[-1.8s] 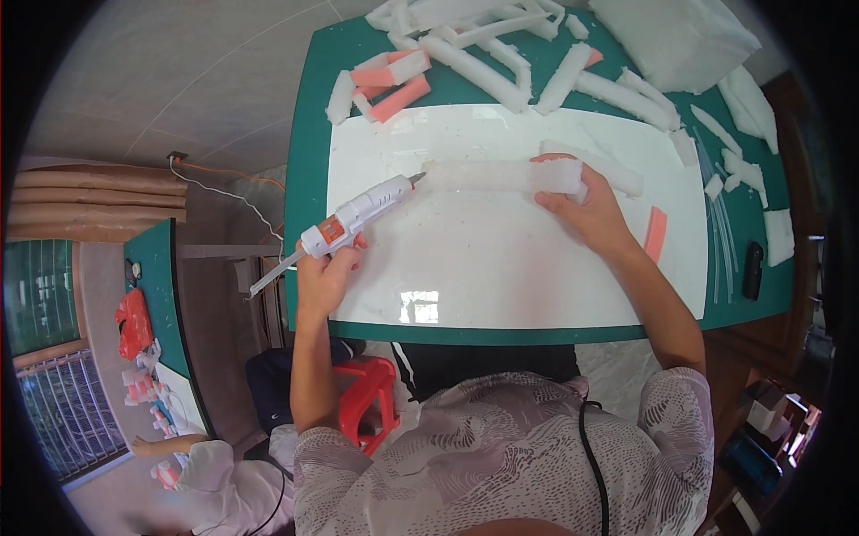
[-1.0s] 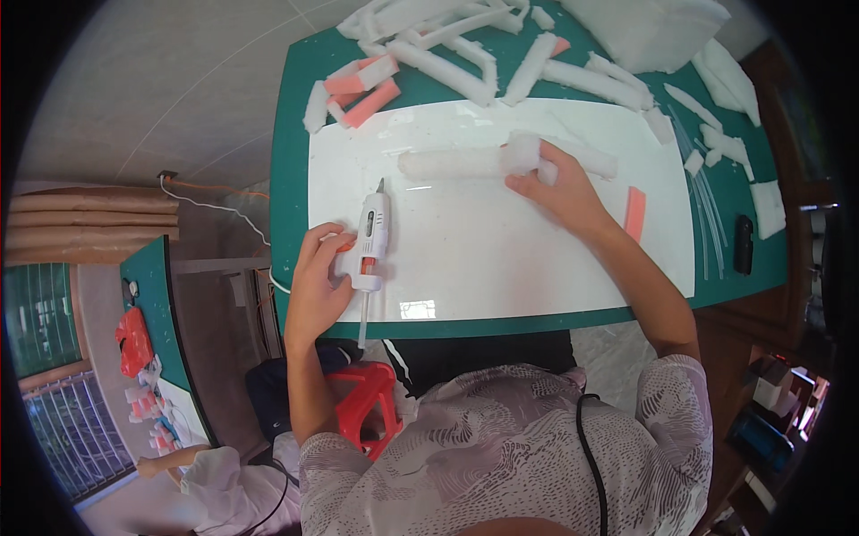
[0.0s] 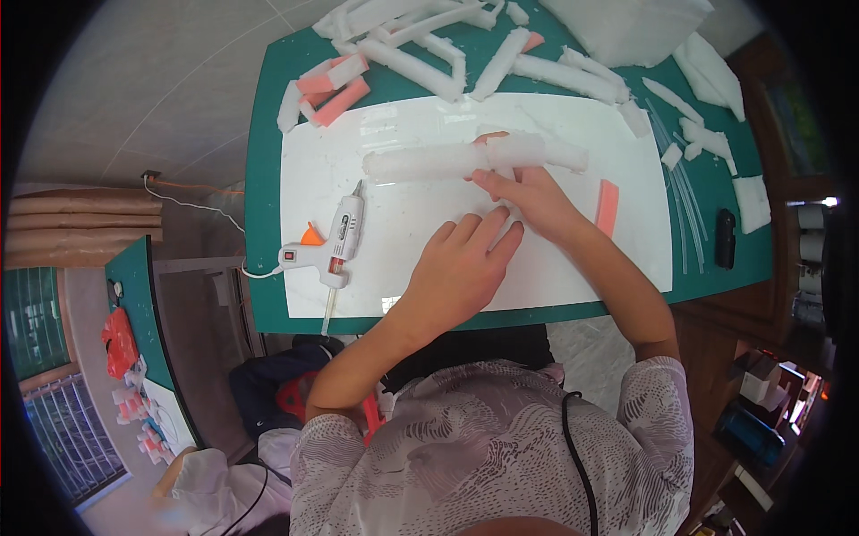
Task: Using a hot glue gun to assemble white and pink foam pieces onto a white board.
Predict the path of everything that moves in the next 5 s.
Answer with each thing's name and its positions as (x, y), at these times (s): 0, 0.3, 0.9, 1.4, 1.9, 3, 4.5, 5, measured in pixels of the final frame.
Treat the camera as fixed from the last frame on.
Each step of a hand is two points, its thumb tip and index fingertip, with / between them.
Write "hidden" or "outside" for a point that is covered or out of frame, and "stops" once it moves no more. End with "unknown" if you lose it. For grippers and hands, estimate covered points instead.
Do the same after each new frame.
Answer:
L-shaped white foam piece: (450, 161) (452, 162) (442, 169) (451, 167) (450, 181) (450, 180) (446, 180) (442, 183)
short white foam block: hidden (504, 229) hidden hidden hidden (376, 232) (380, 186) (380, 189)
left hand: (493, 259)/(514, 227) (495, 251)/(520, 219) (493, 243)/(513, 206) (499, 253)/(498, 244) (464, 281)/(478, 241) (392, 248)/(372, 211) (385, 206)/(386, 168) (382, 208)/(384, 172)
right hand: (477, 175)/(473, 153) (478, 180)/(475, 148) (481, 182)/(475, 154) (486, 176)/(481, 148) (489, 198)/(481, 167) (497, 186)/(498, 150) (497, 190)/(496, 158) (487, 193)/(491, 162)

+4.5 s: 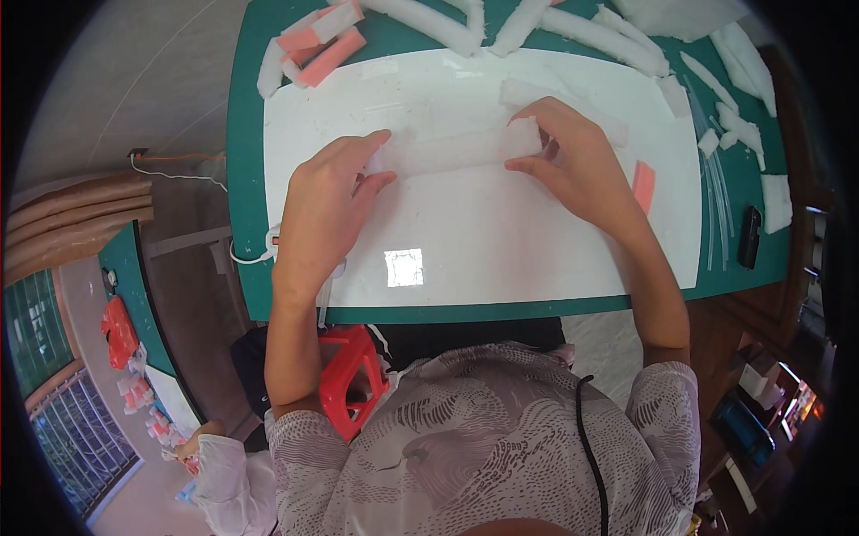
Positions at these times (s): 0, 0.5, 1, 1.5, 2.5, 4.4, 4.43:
white hot glue gun: (326, 288) (326, 288) (326, 288) (326, 288) (326, 288) (340, 250) (341, 249)
left hand: (385, 181)/(386, 136) (382, 184)/(383, 140) (378, 179)/(383, 139) (382, 179)/(384, 139) (300, 242)/(301, 190) (333, 271)/(303, 251) (333, 270)/(303, 251)

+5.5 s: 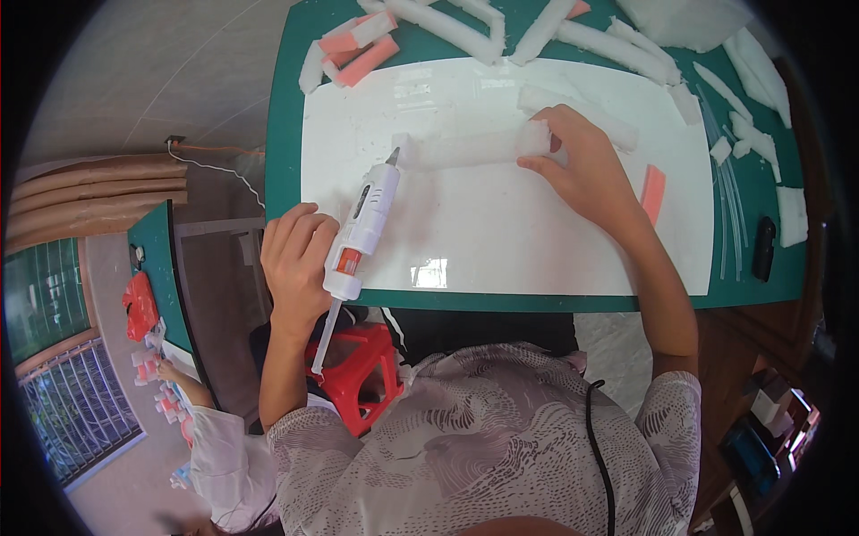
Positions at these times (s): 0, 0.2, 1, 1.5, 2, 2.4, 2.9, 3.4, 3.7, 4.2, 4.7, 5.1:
white hot glue gun: (362, 230) (363, 230) (354, 232) (436, 232) (466, 210) (465, 216) (368, 260) (354, 165) (347, 196) stops
L-shaped white foam piece: (475, 149) (473, 149) (468, 148) (462, 150) (453, 152) (460, 147) (460, 151) (466, 150) (469, 148) (505, 146) (489, 143) (452, 146)
long white foam strip: (585, 113) (585, 113) (585, 113) (585, 113) (585, 113) (585, 113) (585, 113) (585, 113) (585, 113) (606, 130) (632, 107) (509, 80)
left hand: (352, 248)/(332, 225) (354, 246)/(335, 216) (335, 248)/(326, 220) (401, 244)/(392, 215) (435, 234)/(424, 197) (435, 240)/(423, 207) (342, 261)/(338, 239) (325, 215)/(322, 174) (319, 159)/(319, 151) (600, 123)/(589, 111) (646, 107)/(655, 90) (496, 105)/(516, 53)
right hand: (528, 161)/(536, 128) (527, 162)/(535, 128) (525, 158)/(533, 126) (524, 161)/(531, 133) (520, 163)/(528, 136) (520, 163)/(528, 134) (515, 163)/(522, 135) (517, 165)/(524, 135) (523, 164)/(530, 131) (513, 160)/(519, 123) stops

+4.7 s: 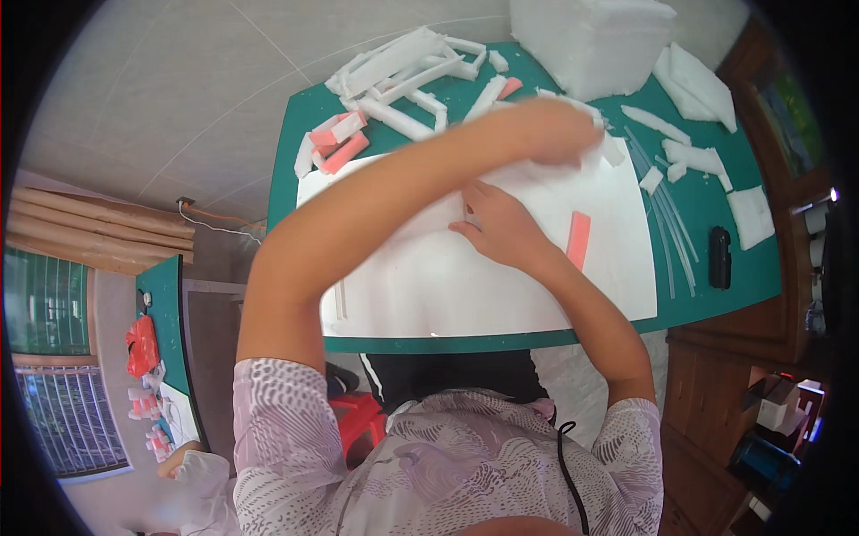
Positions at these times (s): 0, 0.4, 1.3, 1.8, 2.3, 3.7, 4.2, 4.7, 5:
L-shaped white foam piece: (436, 217) (405, 222) (443, 224) (427, 226) (409, 230) (424, 230) stops
long white foam strip: (550, 163) (425, 166) (444, 201) (441, 206) (399, 209) (417, 210) stops
left hand: (565, 159)/(573, 142) (422, 186)/(435, 143) (431, 221)/(441, 190) (431, 224)/(440, 194) (325, 171)/(334, 165) (370, 205)/(377, 202) (372, 206)/(379, 202) (375, 217)/(382, 214) (374, 215)/(377, 211)
right hand: (456, 225)/(456, 195) (453, 226)/(457, 199) (453, 230)/(459, 205) (449, 204)/(446, 194) (457, 194)/(458, 195) (470, 194)/(475, 197) stops

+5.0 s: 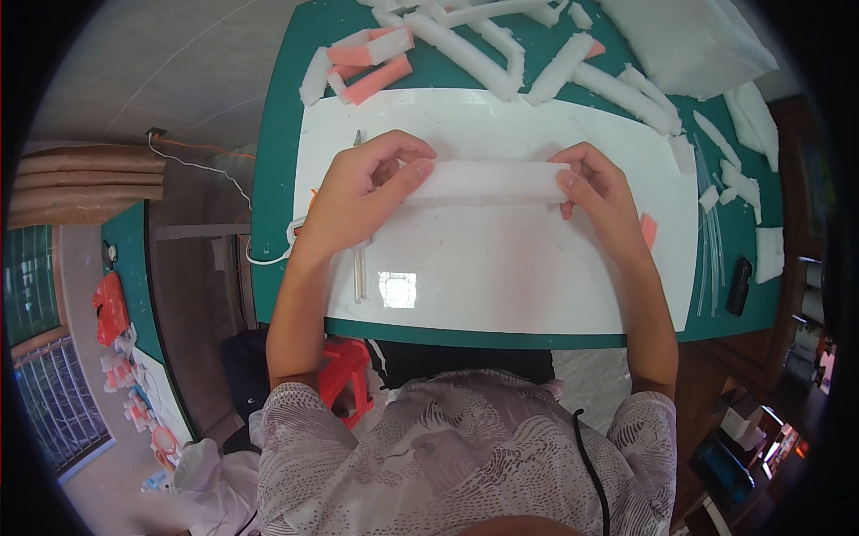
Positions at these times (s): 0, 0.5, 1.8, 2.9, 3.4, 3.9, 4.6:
left hand: (424, 168)/(424, 161) (425, 184)/(422, 154) (418, 210)/(433, 177) (408, 174)/(404, 155) stops
right hand: (555, 173)/(550, 169) (557, 171)/(551, 164) (554, 171)/(548, 165) (546, 171)/(565, 193) (549, 169)/(563, 195) stops

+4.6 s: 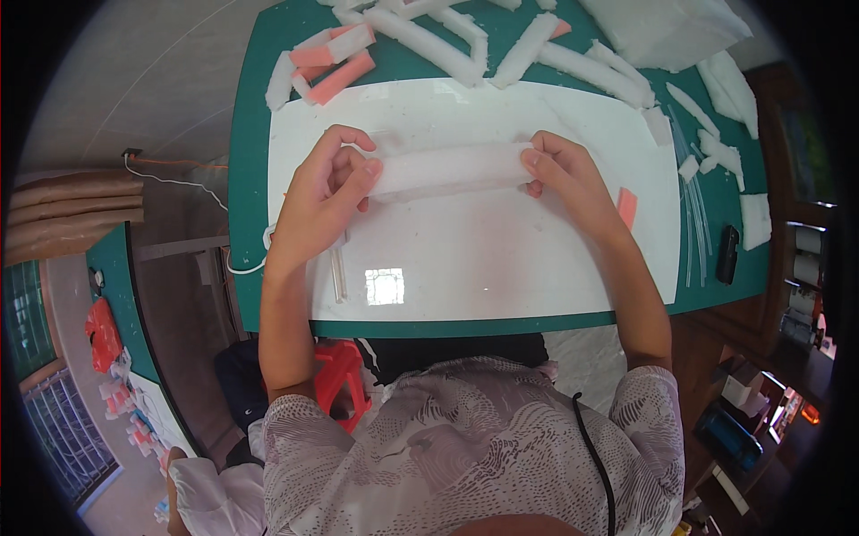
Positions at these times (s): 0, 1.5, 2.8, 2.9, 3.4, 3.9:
L-shaped white foam piece: (450, 192) (449, 189) (450, 110) (450, 108) (452, 94) (444, 102)
long white foam strip: (450, 169) (451, 165) (460, 152) (462, 151) (469, 163) (457, 168)
left hand: (378, 165)/(373, 154) (381, 163)/(370, 145) (380, 176)/(365, 137) (381, 177)/(371, 142) (381, 176)/(381, 164) (359, 148)/(367, 142)
right hand: (520, 152)/(532, 175) (522, 147)/(537, 175) (538, 169)/(555, 124) (541, 168)/(555, 114) (550, 144)/(555, 98) (534, 145)/(531, 114)

